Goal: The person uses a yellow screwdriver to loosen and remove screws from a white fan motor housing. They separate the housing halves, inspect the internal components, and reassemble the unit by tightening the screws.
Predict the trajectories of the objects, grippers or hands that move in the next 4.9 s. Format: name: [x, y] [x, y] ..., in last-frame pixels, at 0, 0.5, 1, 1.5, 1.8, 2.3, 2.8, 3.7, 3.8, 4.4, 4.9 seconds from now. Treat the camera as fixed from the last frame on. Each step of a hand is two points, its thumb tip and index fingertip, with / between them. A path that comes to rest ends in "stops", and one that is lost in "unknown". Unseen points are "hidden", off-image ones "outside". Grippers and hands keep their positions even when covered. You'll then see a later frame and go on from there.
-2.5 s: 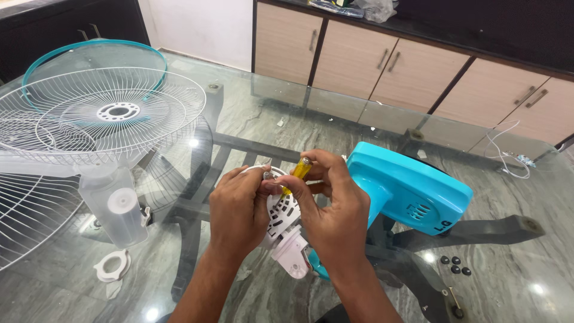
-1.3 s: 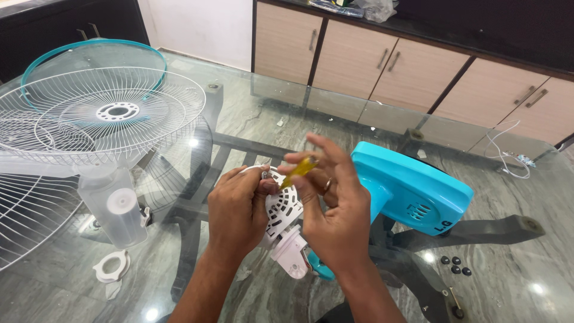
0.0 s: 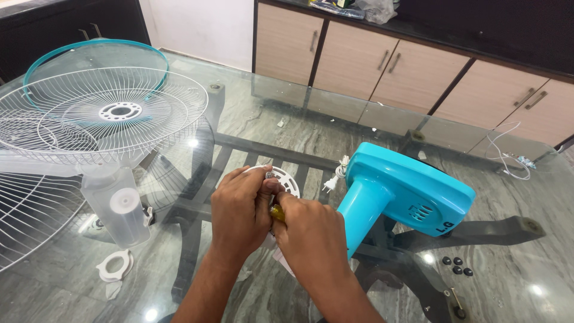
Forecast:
left hand: [271, 176]/[269, 183] [270, 176]/[270, 182] [271, 176]/[271, 177] [271, 176]/[270, 174] [271, 176]/[271, 175] [269, 178]/[271, 170] [271, 180]/[272, 177] [269, 182]/[269, 174] stops
right hand: [275, 218]/[281, 210] [273, 214]/[279, 198] [277, 213]/[281, 202] [276, 215]/[281, 195] [278, 212]/[284, 204] [278, 215]/[280, 202] [278, 212]/[282, 198] [269, 217]/[281, 194] [267, 218]/[281, 194] [266, 217]/[282, 187] [272, 214]/[285, 198]

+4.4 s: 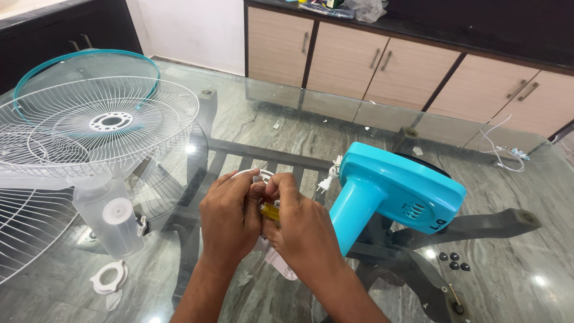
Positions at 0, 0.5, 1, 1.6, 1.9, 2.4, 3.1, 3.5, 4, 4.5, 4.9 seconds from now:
yellow screwdriver: [270, 212] [276, 208] [269, 209] [268, 213] [269, 208] [265, 212] [274, 206] [283, 203] [284, 200] [271, 210] [273, 211]
left hand: [259, 182]/[259, 176] [259, 178]/[261, 173] [262, 177]/[261, 180] [260, 178]/[260, 177] [260, 176]/[260, 178] [256, 177]/[257, 185] stops
right hand: [259, 218]/[273, 187] [264, 214]/[277, 198] [267, 213]/[273, 200] [265, 213]/[273, 196] [266, 211]/[270, 198] [266, 211]/[271, 197] [265, 209]/[266, 190] [263, 208]/[263, 190] [266, 207]/[274, 193] [262, 214]/[271, 210] [265, 211]/[264, 201]

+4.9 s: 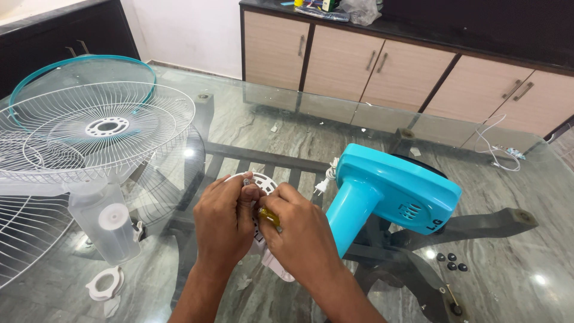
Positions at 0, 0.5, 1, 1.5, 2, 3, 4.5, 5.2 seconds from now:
left hand: [252, 182]/[252, 192] [252, 183]/[253, 191] [253, 182]/[251, 189] [253, 184]/[253, 186] [252, 184]/[253, 188] [251, 184]/[251, 186] [253, 183]/[254, 179] [246, 187]/[252, 175]

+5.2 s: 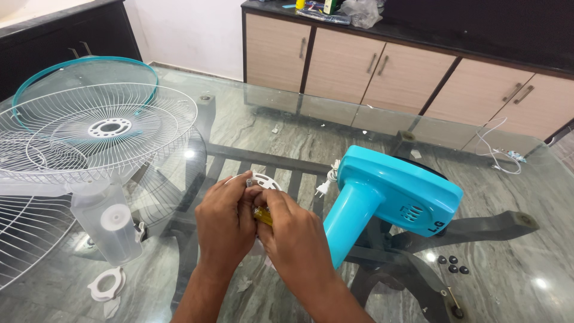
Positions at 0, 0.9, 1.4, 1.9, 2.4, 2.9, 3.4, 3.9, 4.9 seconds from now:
yellow screwdriver: [263, 215] [415, 233] outside [446, 322] [494, 320] [384, 270] [327, 194] [319, 193] [282, 180]
white fan motor housing: [258, 203] [259, 211] [259, 212] [258, 212] [257, 213] [255, 212] [243, 214] [244, 214] [252, 219]
turquoise fan base: [386, 195] [386, 195] [386, 195] [386, 195] [386, 195] [386, 195] [387, 185] [387, 164] [381, 158]
small silver screw: hidden hidden [464, 322] [421, 310] stops
left hand: [246, 189]/[252, 177] [251, 187]/[255, 188] [247, 183]/[257, 187] [244, 182]/[254, 191] [249, 182]/[252, 180] [230, 209]/[244, 171] [245, 254]/[224, 188] [260, 255]/[225, 191] [229, 210]/[236, 196]
right hand: [257, 221]/[261, 198] [390, 225]/[389, 225] outside/[472, 318] [417, 312]/[426, 308] [462, 299]/[471, 303] [409, 248]/[365, 237] [286, 194]/[288, 179] [282, 196]/[284, 177] [259, 194]/[276, 157]

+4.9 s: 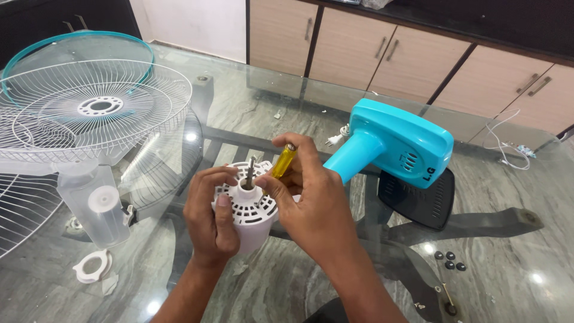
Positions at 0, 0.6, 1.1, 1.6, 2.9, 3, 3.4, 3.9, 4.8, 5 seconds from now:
yellow screwdriver: [282, 165] [277, 162] [285, 163] [275, 166] [275, 168] [273, 167] [267, 162] [271, 163] [277, 169] [277, 167]
right hand: [257, 179]/[276, 140] [253, 178]/[280, 133] [272, 179]/[271, 130] [257, 170]/[274, 125] [261, 165]/[275, 139] [265, 167]/[277, 138] [249, 178]/[266, 140] [266, 164]/[269, 130] [270, 165]/[277, 132] [270, 164]/[275, 134]

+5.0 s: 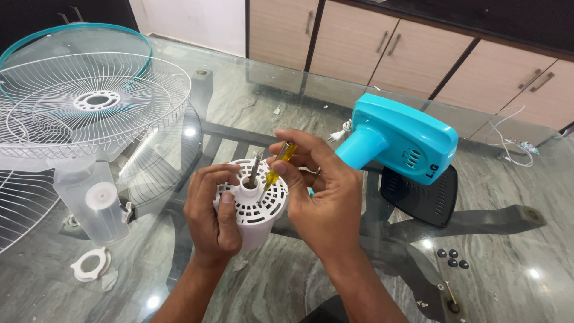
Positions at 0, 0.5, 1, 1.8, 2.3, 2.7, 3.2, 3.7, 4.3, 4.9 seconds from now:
yellow screwdriver: [279, 166] [272, 167] [264, 168] [270, 171] stops
left hand: [228, 193]/[235, 180] [228, 192]/[229, 173] [246, 168]/[256, 157] [254, 175]/[251, 176] [256, 176]/[256, 181] [257, 177]/[257, 180] [258, 173]/[254, 182] [256, 175]/[254, 179] [253, 173]/[253, 175] [254, 174]/[252, 182]
right hand: [272, 163]/[277, 131] [266, 165]/[265, 130] [256, 172]/[253, 131] [252, 181]/[258, 145] [269, 176]/[267, 133] [265, 175]/[264, 142] [270, 172]/[272, 129] [271, 173]/[263, 142] [255, 180]/[262, 143] [268, 170]/[264, 143]

